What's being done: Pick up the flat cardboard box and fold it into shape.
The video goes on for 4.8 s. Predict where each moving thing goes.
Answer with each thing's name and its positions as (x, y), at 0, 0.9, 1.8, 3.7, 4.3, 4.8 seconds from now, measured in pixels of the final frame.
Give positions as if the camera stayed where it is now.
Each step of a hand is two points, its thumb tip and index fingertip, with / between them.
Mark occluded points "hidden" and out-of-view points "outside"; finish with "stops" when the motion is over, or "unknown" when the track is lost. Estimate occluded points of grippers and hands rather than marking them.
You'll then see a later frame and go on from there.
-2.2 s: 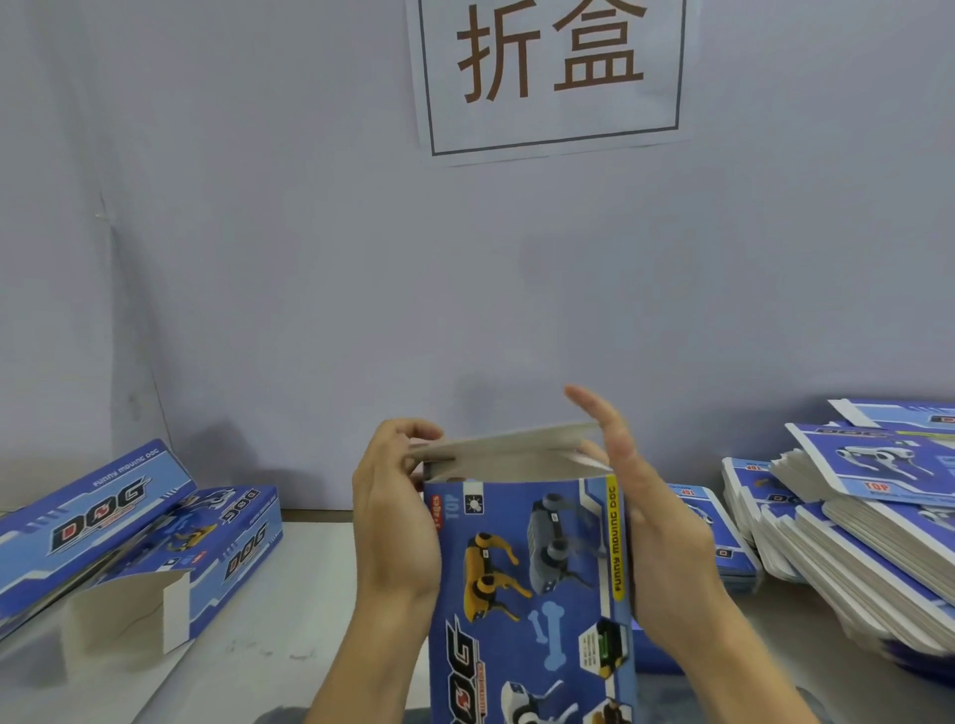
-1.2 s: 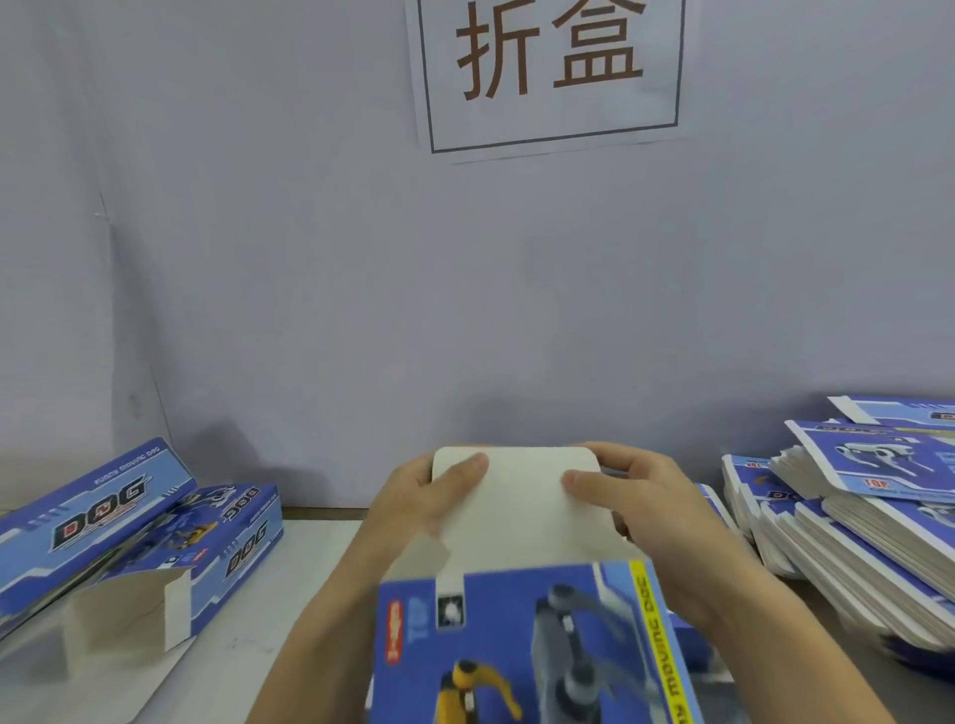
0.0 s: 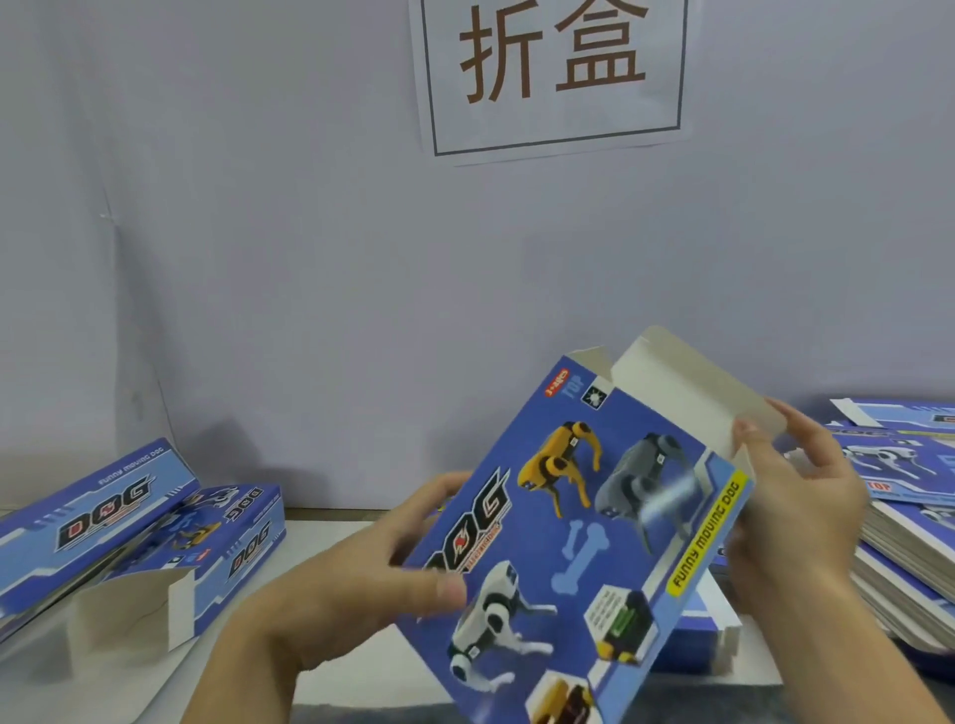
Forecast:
blue robot dog cardboard box: (698, 603) (698, 603) (551, 540) (440, 424) (445, 442) (546, 421)
left hand: (506, 587)/(527, 496) (467, 479)/(448, 446) (525, 529)/(500, 470) (419, 407)/(430, 395) unknown
right hand: (739, 415)/(755, 402) (633, 497)/(614, 477) (556, 525)/(536, 522) (527, 471)/(492, 439) (447, 564)/(478, 393) (613, 446)/(583, 455)

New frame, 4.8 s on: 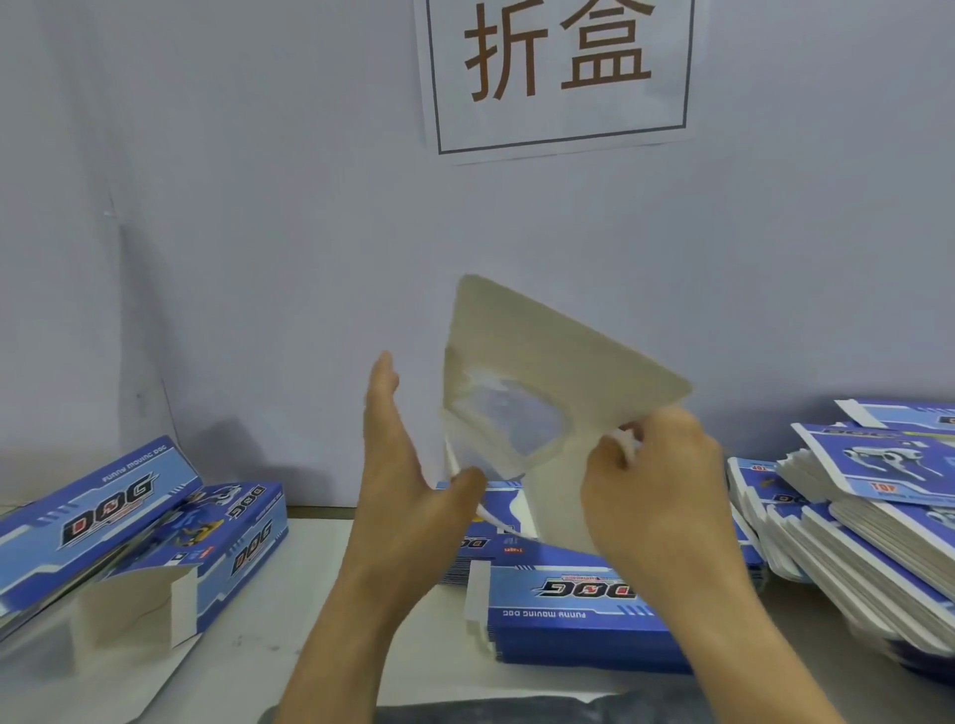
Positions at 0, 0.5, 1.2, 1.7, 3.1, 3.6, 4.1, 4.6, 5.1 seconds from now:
blue robot dog cardboard box: (552, 418) (614, 466) (522, 447) (530, 450) (574, 475) (498, 501) (543, 512) (544, 554) (546, 555)
left hand: (462, 470)/(408, 349) (644, 615)/(526, 366) (486, 406)/(476, 368) (526, 410)/(470, 354) (550, 419)/(534, 376) (471, 373)/(389, 301) (529, 388)/(496, 347) (444, 406)/(466, 409) (446, 393)/(464, 380)
right hand: (617, 444)/(587, 453) (705, 452)/(715, 457) (554, 484)/(569, 358) (571, 453)/(587, 357) (634, 384)/(646, 345) (507, 431)/(566, 334) (597, 393)/(586, 343) (604, 411)/(586, 404) (624, 390)/(582, 387)

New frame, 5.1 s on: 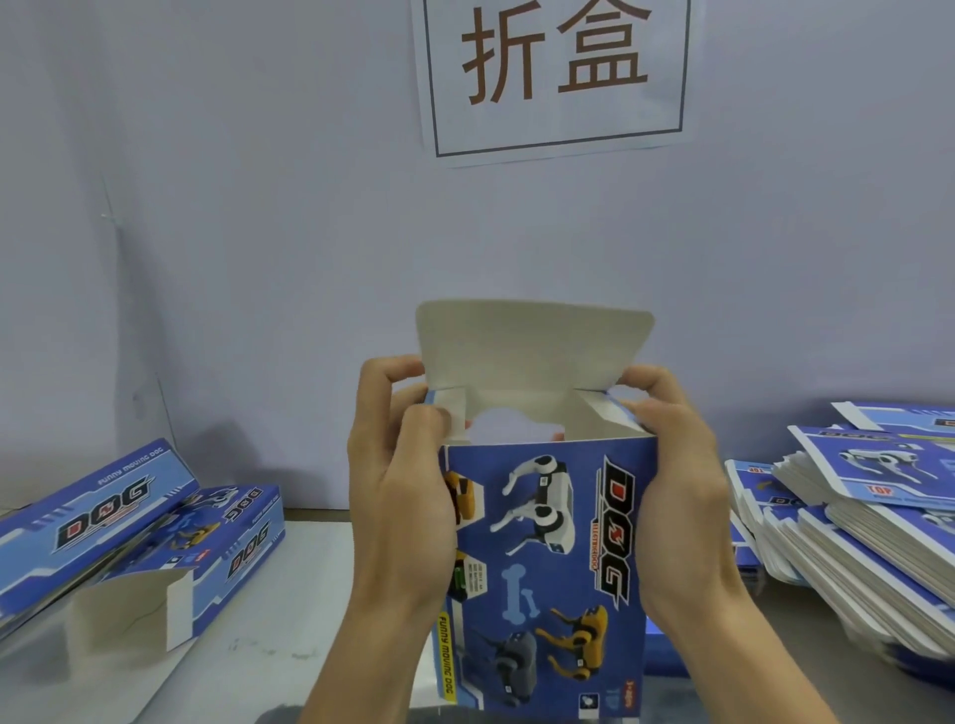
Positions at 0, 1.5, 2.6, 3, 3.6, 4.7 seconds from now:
blue robot dog cardboard box: (542, 560) (589, 599) (626, 631) (618, 609) (581, 528) (536, 557)
left hand: (441, 396)/(459, 383) (452, 442)/(458, 452) (506, 476)/(506, 463) (441, 445)/(440, 425) (477, 339)/(483, 319) (441, 398)/(451, 432)
right hand: (620, 394)/(577, 391) (707, 401)/(575, 472) (580, 479)/(565, 460) (651, 396)/(567, 419) (630, 435)/(609, 356) (584, 411)/(572, 430)

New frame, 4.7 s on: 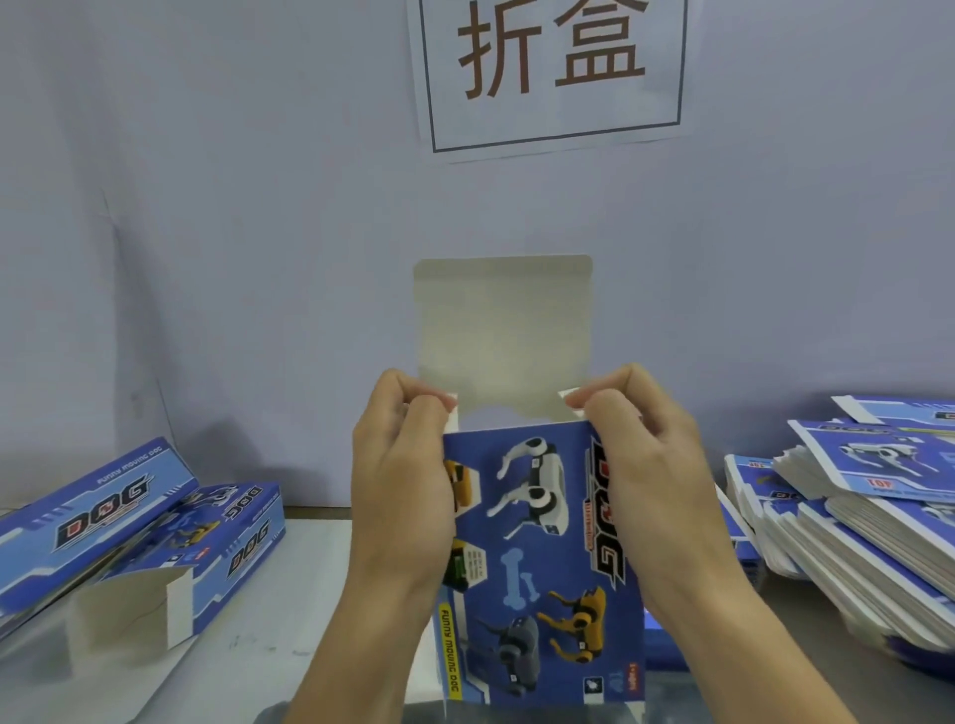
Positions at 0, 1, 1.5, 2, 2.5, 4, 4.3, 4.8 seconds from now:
blue robot dog cardboard box: (534, 552) (536, 539) (535, 543) (533, 538) (516, 534) (539, 547) (543, 556) (548, 572)
left hand: (438, 394)/(448, 427) (468, 383)/(472, 376) (454, 415)/(490, 416) (516, 436)/(505, 415) (475, 427)/(466, 391) (489, 413)/(459, 380) (496, 415)/(500, 408) (451, 432)/(443, 366)
right hand: (581, 406)/(570, 425) (595, 393)/(578, 373) (590, 423)/(580, 413) (582, 428)/(567, 422) (588, 406)/(594, 338) (550, 446)/(575, 350) (595, 409)/(554, 369) (579, 422)/(578, 367)

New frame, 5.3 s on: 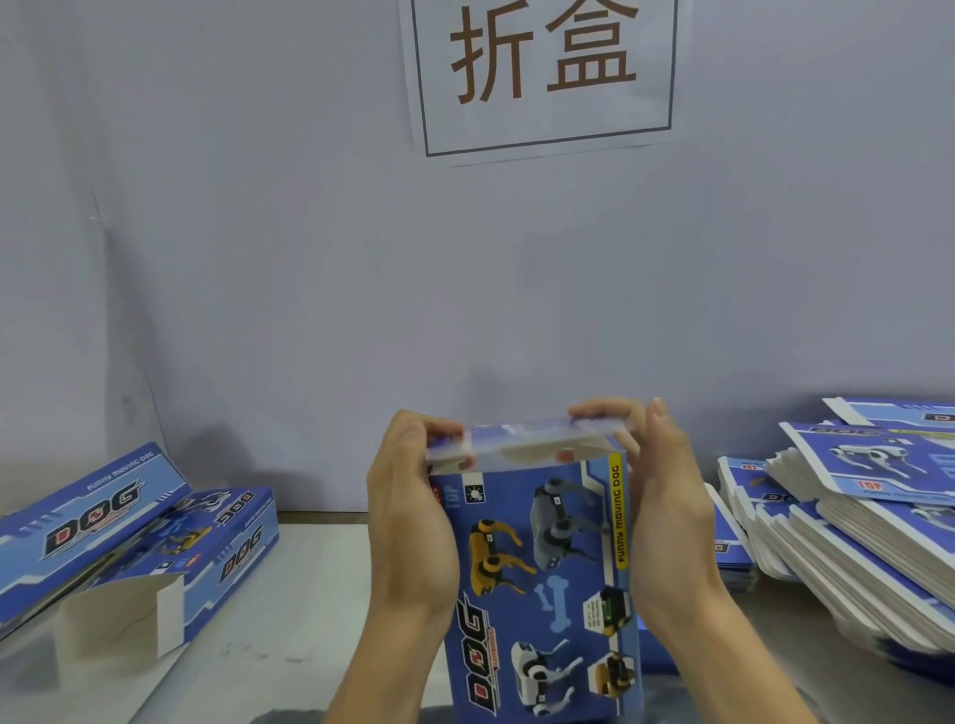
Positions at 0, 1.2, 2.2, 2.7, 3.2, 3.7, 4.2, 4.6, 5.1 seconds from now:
blue robot dog cardboard box: (540, 575) (540, 636) (579, 630) (558, 523) (232, 313) hidden hidden hidden hidden
blue robot dog cardboard box: (636, 608) (636, 608) (636, 608) (636, 608) (636, 608) (560, 594) (548, 550) (562, 378) (544, 426)
left hand: (424, 419)/(466, 443) (494, 472)/(502, 438) (472, 438)/(499, 426) (508, 512)/(499, 435) (225, 370)/(278, 347) (547, 629)/(542, 562) (450, 481)/(452, 468) (414, 441)/(378, 413) (458, 468)/(429, 440)
right hand: (635, 397)/(568, 402) (558, 465)/(549, 425) (597, 438)/(589, 399) (774, 429)/(755, 399) (681, 505)/(661, 471) (526, 641)/(520, 563) (556, 549)/(528, 536) (672, 367)/(636, 376) (680, 381)/(650, 383)

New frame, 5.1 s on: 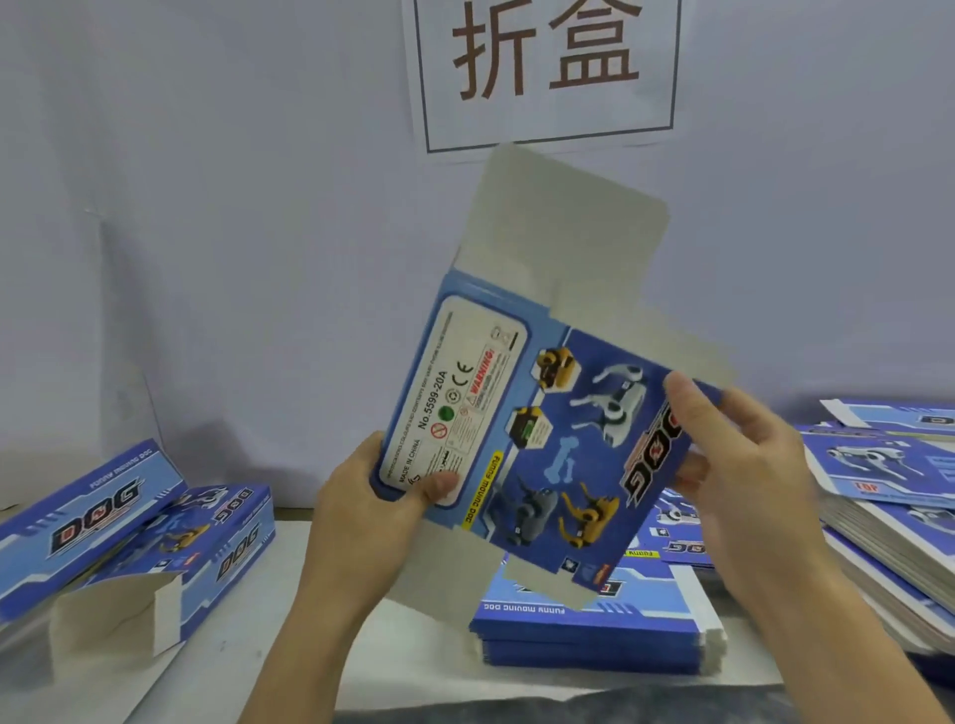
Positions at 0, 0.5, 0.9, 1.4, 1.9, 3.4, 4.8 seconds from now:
blue robot dog cardboard box: (545, 425) (484, 382) (474, 420) (530, 438) (558, 441) (557, 462) (556, 479)
left hand: (457, 467)/(427, 438) (482, 450)/(449, 331) (464, 442)/(449, 390) (501, 473)/(493, 435) (563, 476)/(501, 428) (557, 482)/(482, 358) (552, 431)/(514, 403)
right hand: (682, 382)/(651, 383) (550, 410)/(538, 370) (535, 424)/(511, 401) (613, 385)/(644, 453) (648, 376)/(648, 432) (644, 399)/(595, 320) (610, 397)/(647, 327)

